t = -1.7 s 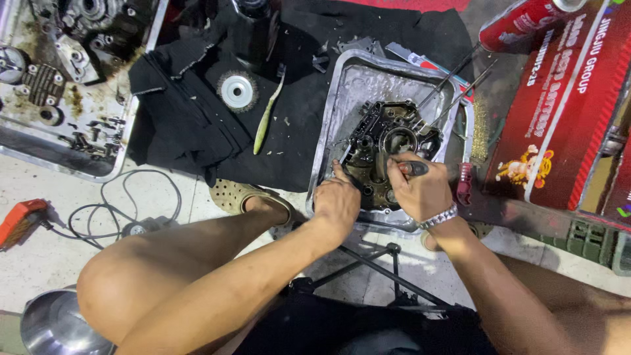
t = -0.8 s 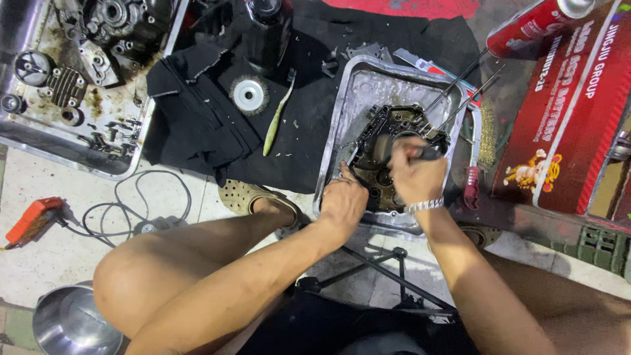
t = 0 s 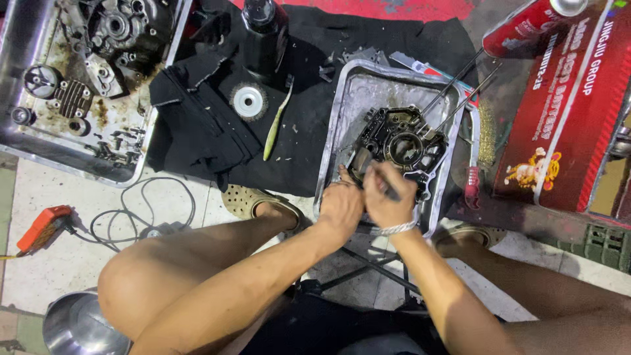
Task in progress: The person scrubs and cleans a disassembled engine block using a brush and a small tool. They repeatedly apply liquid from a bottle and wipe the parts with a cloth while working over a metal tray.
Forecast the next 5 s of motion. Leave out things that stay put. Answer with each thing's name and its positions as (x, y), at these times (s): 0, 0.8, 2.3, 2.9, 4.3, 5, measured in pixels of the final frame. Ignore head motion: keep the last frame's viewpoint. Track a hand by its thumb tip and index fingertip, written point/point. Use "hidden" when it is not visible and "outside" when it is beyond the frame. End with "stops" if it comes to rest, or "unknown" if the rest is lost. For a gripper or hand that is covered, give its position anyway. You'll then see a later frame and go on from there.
flat paintbrush: (375, 176) (379, 166) (393, 164) (393, 172) (395, 190) (390, 203)
left hand: (350, 197)/(343, 179) (347, 196)/(343, 183) (348, 196)/(342, 180) (348, 193)/(342, 177) (355, 216)/(336, 159) (355, 215)/(337, 159)
right hand: (370, 167)/(369, 166) (375, 157)/(372, 155) (383, 154)/(383, 160) (383, 167)/(382, 173) (388, 186)/(390, 187) (386, 212)/(380, 201)

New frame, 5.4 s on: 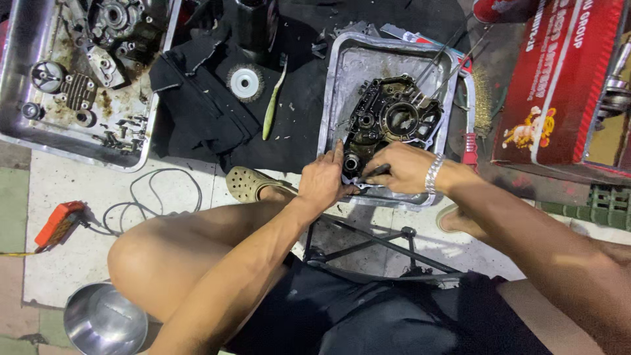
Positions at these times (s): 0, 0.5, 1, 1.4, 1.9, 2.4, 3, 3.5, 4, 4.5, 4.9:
flat paintbrush: (377, 173) (377, 170) (382, 172) (374, 172) (361, 166) (353, 168) (396, 174) (379, 157) (373, 148) (421, 145) (412, 164)
right hand: (369, 182)/(364, 174) (376, 179)/(370, 167) (380, 181)/(371, 170) (371, 180)/(366, 170) (360, 175)/(358, 168) (354, 176)/(353, 171) (388, 182)/(384, 172) (373, 161)/(371, 151) (367, 149)/(363, 142) (410, 145)/(411, 143) (396, 167)/(400, 165)

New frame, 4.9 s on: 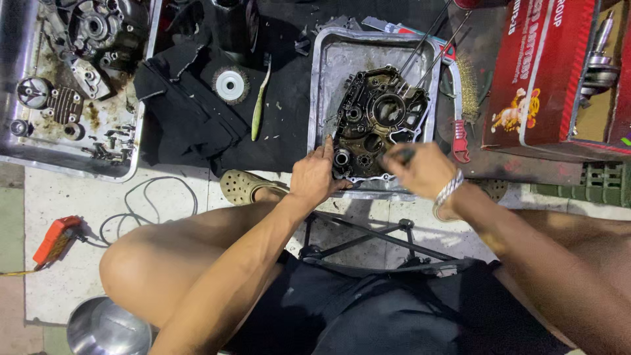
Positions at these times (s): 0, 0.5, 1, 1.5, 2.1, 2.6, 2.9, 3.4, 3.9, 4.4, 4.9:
dark engine crankcase half: (380, 122) (380, 122) (381, 122) (382, 121) (374, 125) (374, 125) (374, 125) (364, 124) (362, 124) (363, 121) (360, 118)
flat paintbrush: (400, 157) (440, 135) (463, 145) (430, 151) (343, 121) (284, 120) (296, 141) stops
black plastic oil bottle: (237, 27) (237, 27) (237, 27) (237, 27) (237, 27) (225, 13) outside (465, 129) (462, 162) (463, 168) (471, 169)
left hand: (349, 187)/(325, 133) (349, 187)/(325, 134) (349, 186)/(324, 133) (345, 185)/(322, 131) (294, 136)/(289, 133) (251, 46)/(197, 12) (295, 41)/(247, 13) (328, 122)/(314, 114) (335, 117)/(318, 110) (324, 131)/(317, 110) (333, 117)/(314, 95)
right hand: (387, 161)/(391, 159) (429, 130)/(431, 124) (450, 139)/(448, 140) (423, 156)/(421, 144) (347, 152)/(337, 129) (303, 171)/(289, 133) (338, 157)/(365, 107) (448, 158)/(487, 124) (446, 178)/(480, 150) (453, 181)/(489, 149) (460, 181)/(491, 151)

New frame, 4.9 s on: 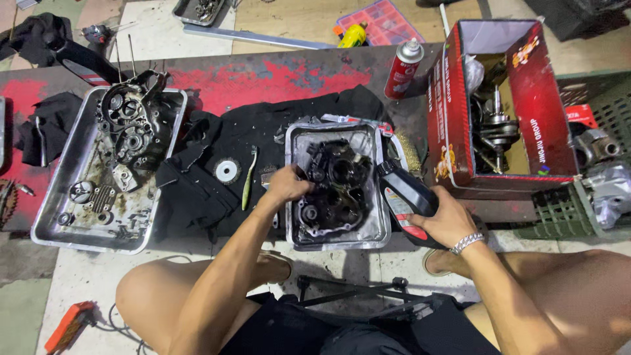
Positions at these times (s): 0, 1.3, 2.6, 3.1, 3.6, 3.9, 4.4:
dark engine crankcase half: (335, 187) (316, 178) stops
black plastic oil bottle: (409, 204) (377, 209) (349, 184) (351, 155) (355, 137) (351, 146) (369, 200)
left hand: (311, 186)/(297, 173) (303, 174)/(286, 170) (305, 173)/(293, 169) (297, 172)/(292, 169) stops
right hand: (409, 219)/(430, 194) (391, 225)/(387, 198) (374, 195)/(366, 173) (379, 166)/(373, 147) (380, 146)/(378, 126) (374, 153)/(373, 133) (388, 208)/(385, 190)

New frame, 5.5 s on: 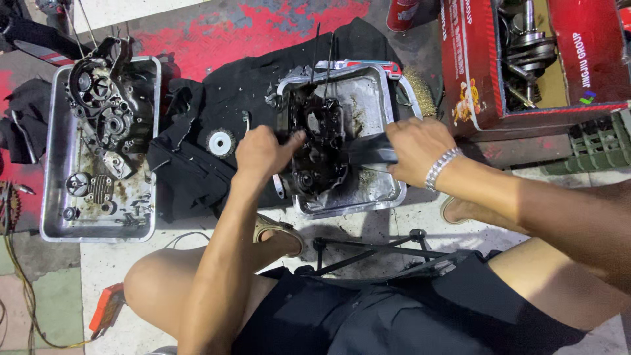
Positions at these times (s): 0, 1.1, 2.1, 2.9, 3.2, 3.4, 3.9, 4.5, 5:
dark engine crankcase half: (317, 143) (337, 150) stops
black plastic oil bottle: (380, 151) (428, 81) (428, 40) (438, 131) (433, 127) (428, 126) (421, 126) (417, 126) (425, 90)
green and white toothbrush: (246, 121) (244, 139) (251, 138) (350, 125) (358, 138) (359, 138) (358, 139) (358, 139) (353, 131)
left hand: (300, 139)/(270, 148) (256, 143)/(247, 140) (258, 161)/(254, 158) (350, 146)/(339, 143) (358, 156)/(347, 152) (359, 157)/(347, 153) (358, 159)/(348, 155) (359, 158)/(349, 155) (359, 150)/(346, 149)
right hand: (392, 167)/(398, 139) (421, 107)/(455, 82) (418, 70)/(449, 44) (447, 145)/(464, 116) (441, 148)/(457, 116) (440, 147)/(457, 120) (434, 146)/(450, 120) (432, 147)/(450, 124) (429, 112)/(461, 84)

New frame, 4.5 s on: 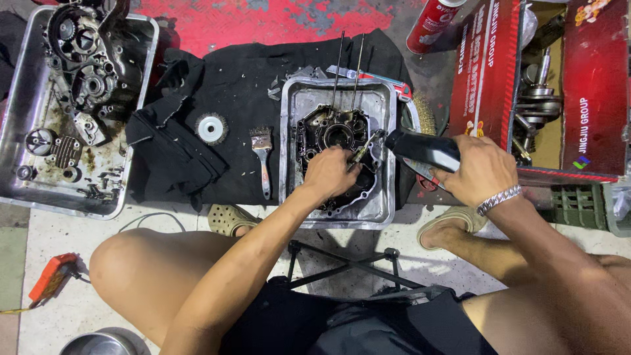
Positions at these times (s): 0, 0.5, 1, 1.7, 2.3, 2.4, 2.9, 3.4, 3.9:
black plastic oil bottle: (429, 154) (442, 116) (442, 62) stops
green and white toothbrush: (363, 151) (359, 142) (360, 164) (395, 148) (386, 124) (384, 125) (386, 125) (388, 179) (343, 187)
left hand: (359, 168)/(348, 162) (361, 161)/(346, 156) (363, 173)/(355, 167) (371, 173)/(365, 167) (369, 172)/(364, 166) (370, 173)/(365, 168) (371, 180)/(367, 175) (300, 153)/(295, 149) (300, 153)/(295, 140)
right hand: (435, 173)/(457, 154) (438, 137)/(475, 115) (429, 90)/(467, 69) (392, 169)/(403, 138) (392, 159)/(398, 135) (392, 158)/(398, 135) (393, 152)/(400, 127) (397, 202)/(398, 189) (350, 228)/(355, 193)

